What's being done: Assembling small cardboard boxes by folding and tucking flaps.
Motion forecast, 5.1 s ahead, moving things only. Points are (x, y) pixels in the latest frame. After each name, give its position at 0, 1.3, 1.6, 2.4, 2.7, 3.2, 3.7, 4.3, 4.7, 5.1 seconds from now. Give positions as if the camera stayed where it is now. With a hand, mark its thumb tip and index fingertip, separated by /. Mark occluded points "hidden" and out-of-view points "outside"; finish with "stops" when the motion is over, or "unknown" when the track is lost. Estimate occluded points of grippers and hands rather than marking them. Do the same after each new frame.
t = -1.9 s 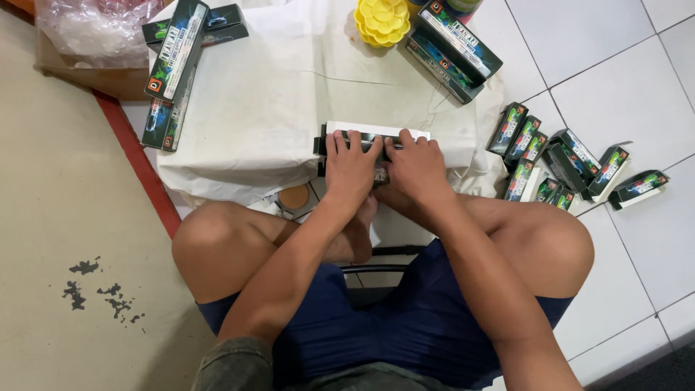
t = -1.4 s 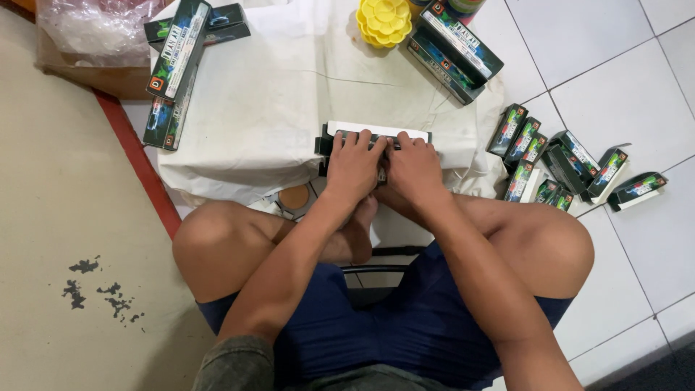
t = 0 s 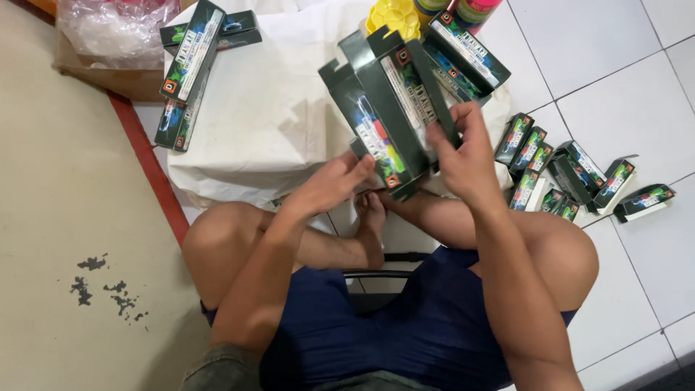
dark green printed cardboard box blank with white inside: (391, 112) (384, 160) (383, 158) (414, 96) (417, 83) (405, 89) (412, 87) (403, 89) (380, 105) (393, 90)
left hand: (375, 151)/(378, 164) (399, 178)/(386, 166) (393, 176)/(377, 161) (299, 125)/(339, 116) (320, 118)/(339, 108) (328, 124)/(336, 119) (329, 123)/(339, 122) (334, 126)/(339, 117) (318, 123)/(323, 123) (336, 114)/(330, 124)
right hand: (433, 127)/(447, 125) (413, 148)/(428, 115) (420, 136)/(422, 126) (480, 111)/(481, 122) (476, 112)/(477, 120) (451, 119)/(458, 124) (454, 120)/(463, 123) (445, 127)/(450, 130) (417, 143)/(427, 141) (437, 128)/(443, 138)

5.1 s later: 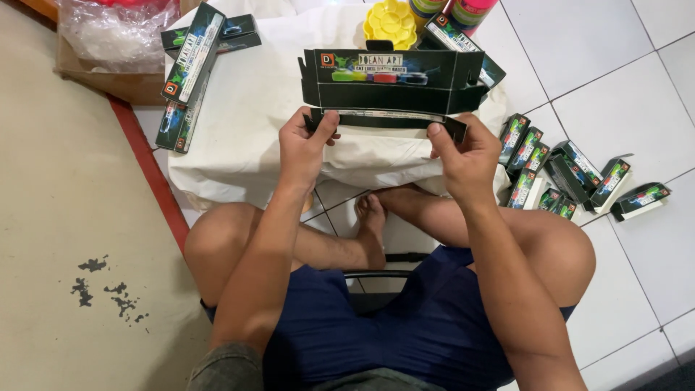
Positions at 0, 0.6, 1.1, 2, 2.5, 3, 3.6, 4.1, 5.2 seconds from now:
dark green printed cardboard box blank with white inside: (389, 90) (393, 85) (390, 81) (376, 129) (372, 122) (393, 103) (396, 132) (386, 128) (403, 116)
left hand: (334, 114)/(328, 125) (331, 113)/(329, 124) (318, 106)/(326, 114) (345, 143)/(321, 107) (347, 114)/(309, 86) (370, 125)/(331, 89) (377, 139)/(370, 160) (365, 119)/(370, 133) (377, 139)/(382, 131)
right hand: (433, 127)/(439, 136) (438, 118)/(443, 128) (438, 114)/(438, 117) (407, 133)/(419, 123) (408, 134)/(416, 121) (420, 126)/(443, 109) (425, 123)/(463, 98) (391, 154)/(400, 135) (429, 117)/(431, 109)

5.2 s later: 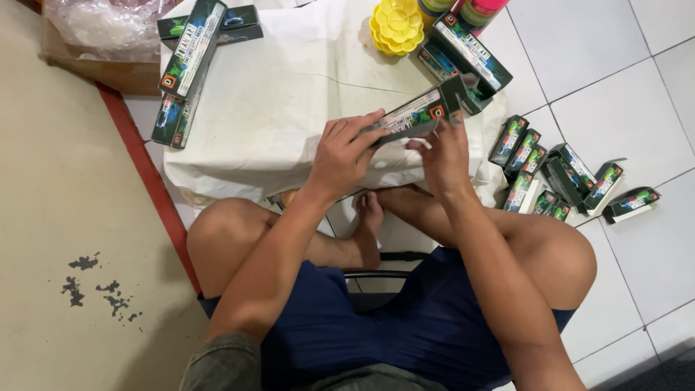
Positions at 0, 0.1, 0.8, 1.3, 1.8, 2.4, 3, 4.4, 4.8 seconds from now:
dark green printed cardboard box blank with white inside: (410, 117) (414, 121) (381, 136) (382, 126) (382, 128) (391, 116) (386, 118) (371, 122) (374, 119)
left hand: (383, 141)/(389, 132) (380, 136)/(390, 132) (369, 142)/(373, 139) (374, 161)/(367, 132) (367, 157)/(363, 127) (362, 121)/(351, 99) (372, 138)/(380, 127) (393, 134)/(380, 83) (377, 145)/(379, 88)
right hand: (436, 119)/(438, 111) (433, 121)/(419, 117) (401, 166)/(408, 144) (402, 158)/(408, 126) (405, 162)/(413, 137) (419, 124)/(434, 106) (392, 141)/(392, 135) (380, 153)/(391, 129) (372, 141)/(387, 117)

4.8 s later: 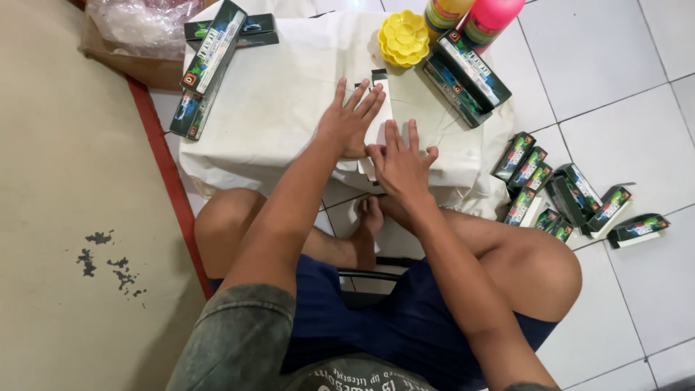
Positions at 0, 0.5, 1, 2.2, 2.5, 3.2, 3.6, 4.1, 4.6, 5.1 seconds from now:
left hand: (378, 150)/(384, 96) (381, 154)/(385, 95) (375, 149)/(385, 96) (386, 165)/(385, 94) (380, 159)/(385, 95) (383, 166)/(384, 96) (382, 161)/(384, 96) (393, 161)/(390, 101) (392, 124)/(390, 104) (394, 125)/(391, 102)
right hand: (371, 145)/(389, 124) (370, 151)/(389, 132) (366, 146)/(385, 128) (372, 115)/(387, 96) (375, 150)/(393, 131) (379, 131)/(390, 112) (376, 147)/(389, 129) (376, 172)/(393, 151) (377, 183)/(398, 153) (365, 193)/(378, 161)

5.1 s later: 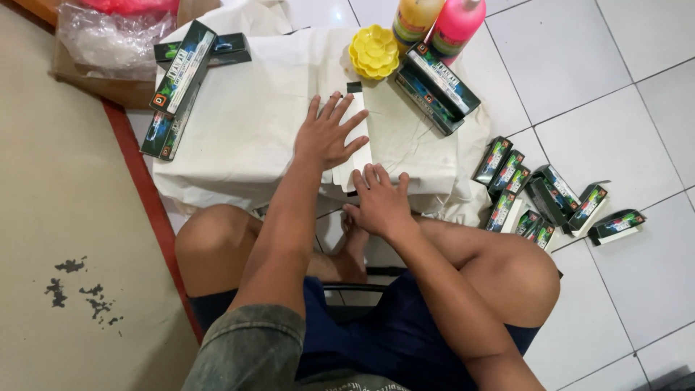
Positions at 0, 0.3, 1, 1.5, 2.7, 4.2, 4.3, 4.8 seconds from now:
dark green printed cardboard box blank with white inside: (349, 139) (349, 138) (351, 138) (353, 140) (354, 123) (362, 176) (357, 180) (351, 185)
left hand: (369, 137)/(366, 114) (370, 140)/(365, 115) (360, 131)/(355, 114) (357, 128)/(352, 107) (345, 145)/(348, 150) (349, 177)/(346, 169) (352, 179)/(355, 167) (349, 170)/(343, 173)
right hand: (344, 206)/(356, 173) (346, 206)/(348, 179) (355, 187)/(364, 166) (361, 182)/(367, 164) (389, 152)/(390, 150) (386, 152)/(397, 141) (382, 153)/(388, 145) (374, 156)/(377, 147)

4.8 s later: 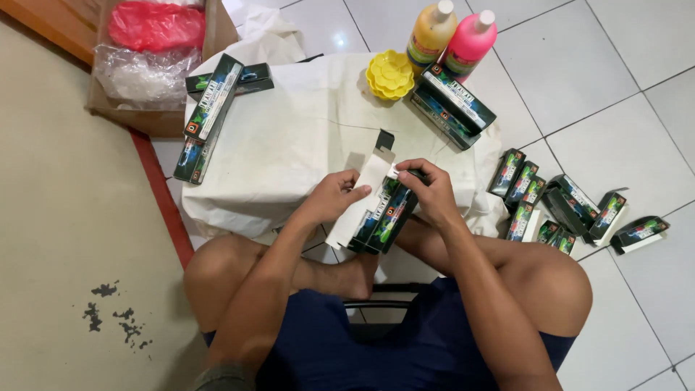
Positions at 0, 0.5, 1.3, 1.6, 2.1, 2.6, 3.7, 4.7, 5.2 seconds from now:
dark green printed cardboard box blank with white inside: (372, 203) (365, 217) (365, 216) (365, 221) (363, 219) (371, 213) (370, 223) (375, 176) (377, 175)
left hand: (370, 189)/(363, 192) (375, 190)/(365, 200) (376, 193)/(376, 191) (377, 194)/(379, 187) (362, 181)/(379, 181) (376, 189)/(380, 182) (379, 193)/(381, 189) (329, 163)/(323, 150) (342, 163)/(335, 152)
right hand: (394, 175)/(397, 166) (384, 186)/(389, 165) (392, 176)/(400, 167) (389, 178)/(393, 171) (381, 183)/(386, 167) (382, 181)/(386, 177) (382, 184)/(384, 176) (423, 156)/(425, 152) (420, 156)/(426, 152)

